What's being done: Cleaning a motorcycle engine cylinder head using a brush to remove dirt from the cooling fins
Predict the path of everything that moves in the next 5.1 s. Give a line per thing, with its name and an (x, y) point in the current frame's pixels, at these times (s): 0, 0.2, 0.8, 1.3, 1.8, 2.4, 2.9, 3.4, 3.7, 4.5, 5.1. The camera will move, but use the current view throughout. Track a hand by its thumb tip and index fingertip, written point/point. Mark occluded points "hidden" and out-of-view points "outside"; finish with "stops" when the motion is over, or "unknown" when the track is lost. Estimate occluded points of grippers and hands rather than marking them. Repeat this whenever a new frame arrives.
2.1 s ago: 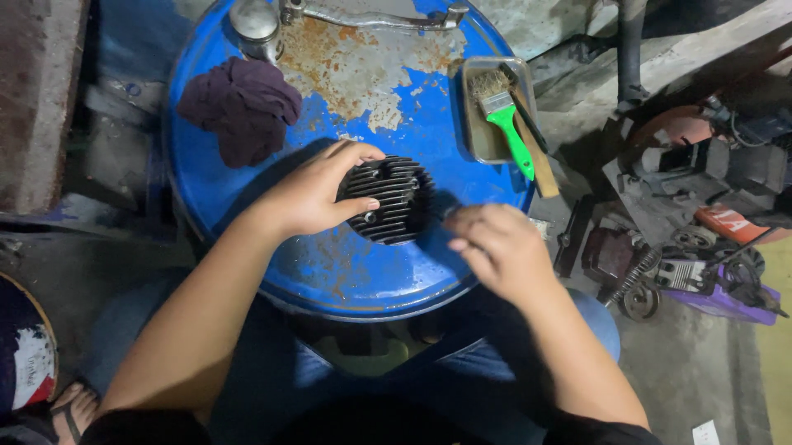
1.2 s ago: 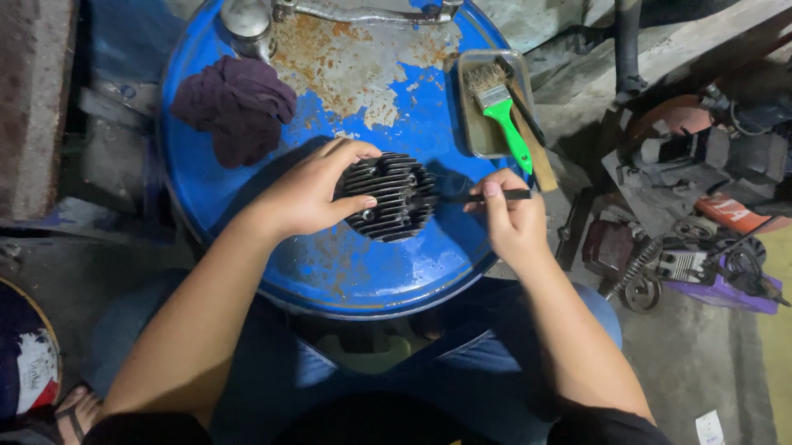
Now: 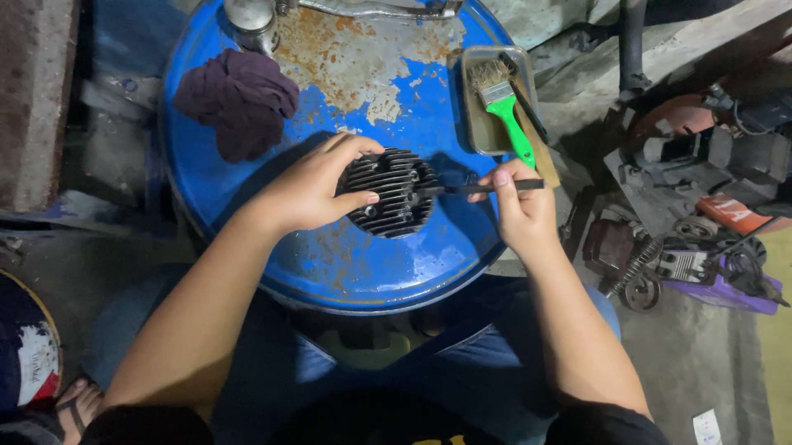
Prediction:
black toothbrush: (479, 188) (473, 190) (471, 189) (488, 187) (470, 190) (485, 183) (475, 187) (490, 182) (482, 187) (463, 185) (443, 175)
right hand: (498, 172)/(481, 186) (486, 176)/(478, 189) (486, 174)/(475, 184) (504, 172)/(490, 183) (480, 178)/(470, 188) (497, 164)/(481, 178) (487, 167)/(470, 184) (510, 158)/(488, 175) (501, 162)/(482, 180) (478, 163)/(475, 171) (450, 149)/(445, 162)

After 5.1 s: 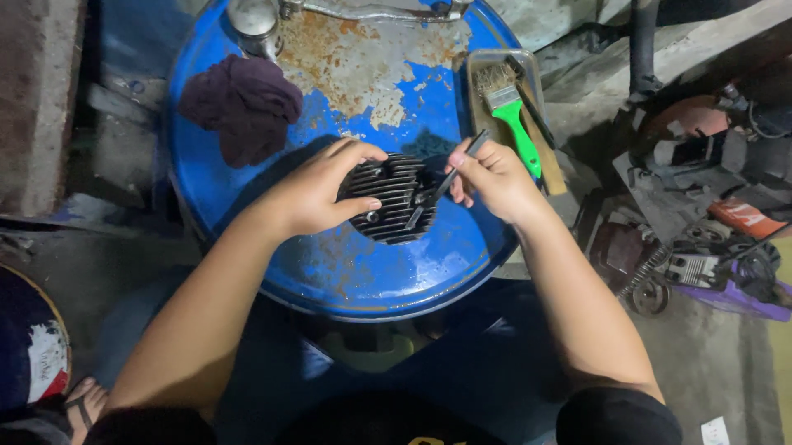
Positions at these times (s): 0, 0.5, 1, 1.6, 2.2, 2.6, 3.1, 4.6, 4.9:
black toothbrush: (447, 180) (457, 178) (458, 175) (460, 183) (453, 189) (465, 179) (495, 212) (431, 246) (444, 234)
right hand: (453, 155)/(448, 168) (468, 148)/(461, 162) (469, 153)/(462, 164) (469, 162)/(463, 173) (462, 163)/(453, 181) (476, 154)/(463, 173) (505, 216)/(506, 207) (444, 255)/(438, 248) (450, 241)/(456, 240)

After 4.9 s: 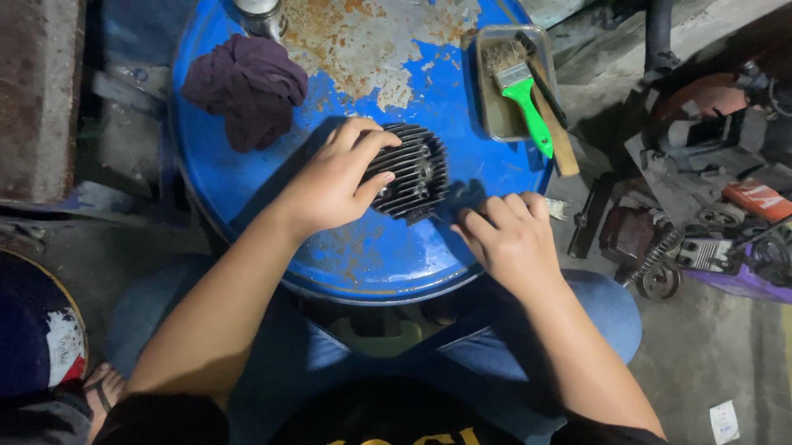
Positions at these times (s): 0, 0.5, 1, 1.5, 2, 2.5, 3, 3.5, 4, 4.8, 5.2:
black toothbrush: (454, 215) (451, 211) (459, 199) (454, 201) (452, 200) (462, 186) (451, 197) (458, 187) (460, 182) (456, 188) (454, 191)
right hand: (460, 223)/(466, 222) (440, 220)/(455, 220) (457, 204)/(471, 204) (446, 206)/(461, 209) (441, 205)/(457, 207) (457, 195)/(472, 193) (440, 206)/(454, 205) (448, 195)/(464, 193) (453, 193)/(467, 189) (447, 196)/(462, 192) (444, 198)/(461, 195)

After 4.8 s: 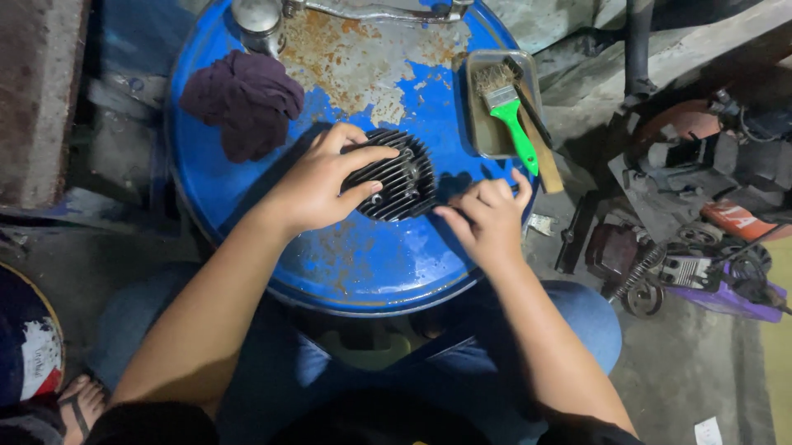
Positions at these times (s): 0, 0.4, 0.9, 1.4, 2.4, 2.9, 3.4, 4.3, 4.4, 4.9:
black toothbrush: (445, 203) (444, 205) (434, 211) (451, 201) (436, 216) (439, 212) (436, 212) (442, 207) (450, 202) (454, 196)
right hand: (437, 210)/(452, 207) (433, 212)/(451, 210) (424, 216)/(441, 213) (445, 207)/(461, 208) (431, 223)/(446, 227) (433, 218)/(447, 224) (430, 219)/(444, 225) (436, 213)/(449, 218) (446, 208)/(460, 211) (452, 201)/(465, 207)

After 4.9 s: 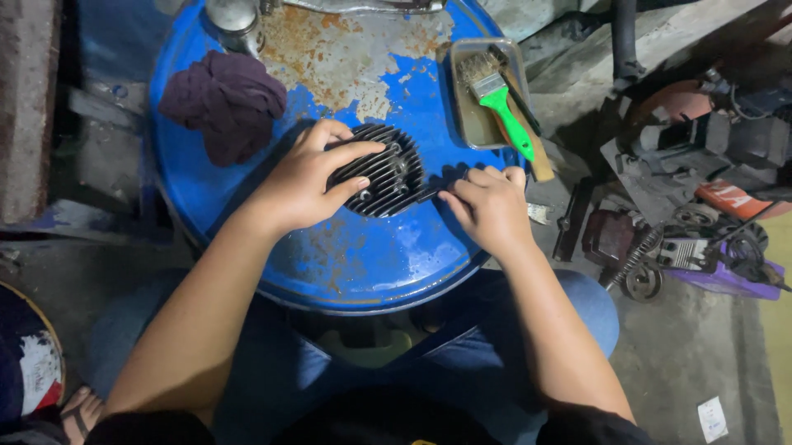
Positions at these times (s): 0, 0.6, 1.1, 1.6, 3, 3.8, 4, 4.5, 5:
black toothbrush: (444, 189) (440, 191) (421, 204) (430, 199) (408, 200) (409, 201) (405, 204) (444, 179) (445, 173)
right hand: (442, 193)/(456, 199) (436, 197)/(448, 204) (416, 211)/(430, 215) (426, 206)/(440, 208) (406, 205)/(423, 211) (406, 209)/(424, 216) (399, 213)/(418, 219) (444, 184)/(455, 195) (445, 175)/(456, 187)

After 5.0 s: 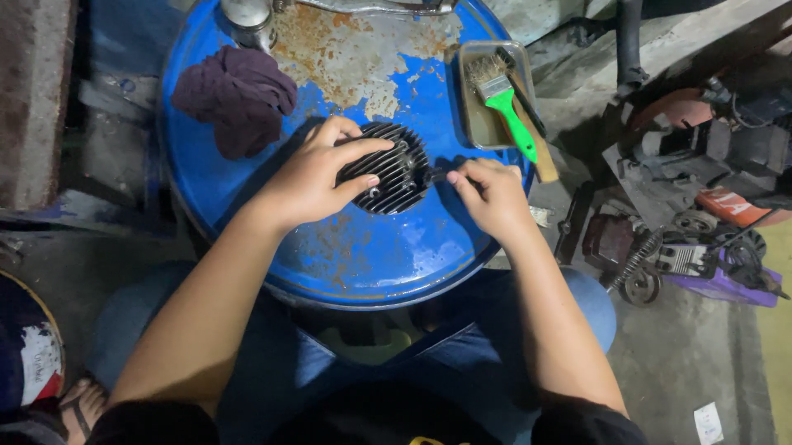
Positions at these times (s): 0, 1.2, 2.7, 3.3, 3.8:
black toothbrush: (450, 173) (425, 187) (410, 197) (394, 206) (401, 200)
right hand: (451, 175)/(461, 187) (422, 193)/(440, 200) (408, 199)/(427, 208) (395, 210)/(414, 216) (401, 205)/(421, 212)

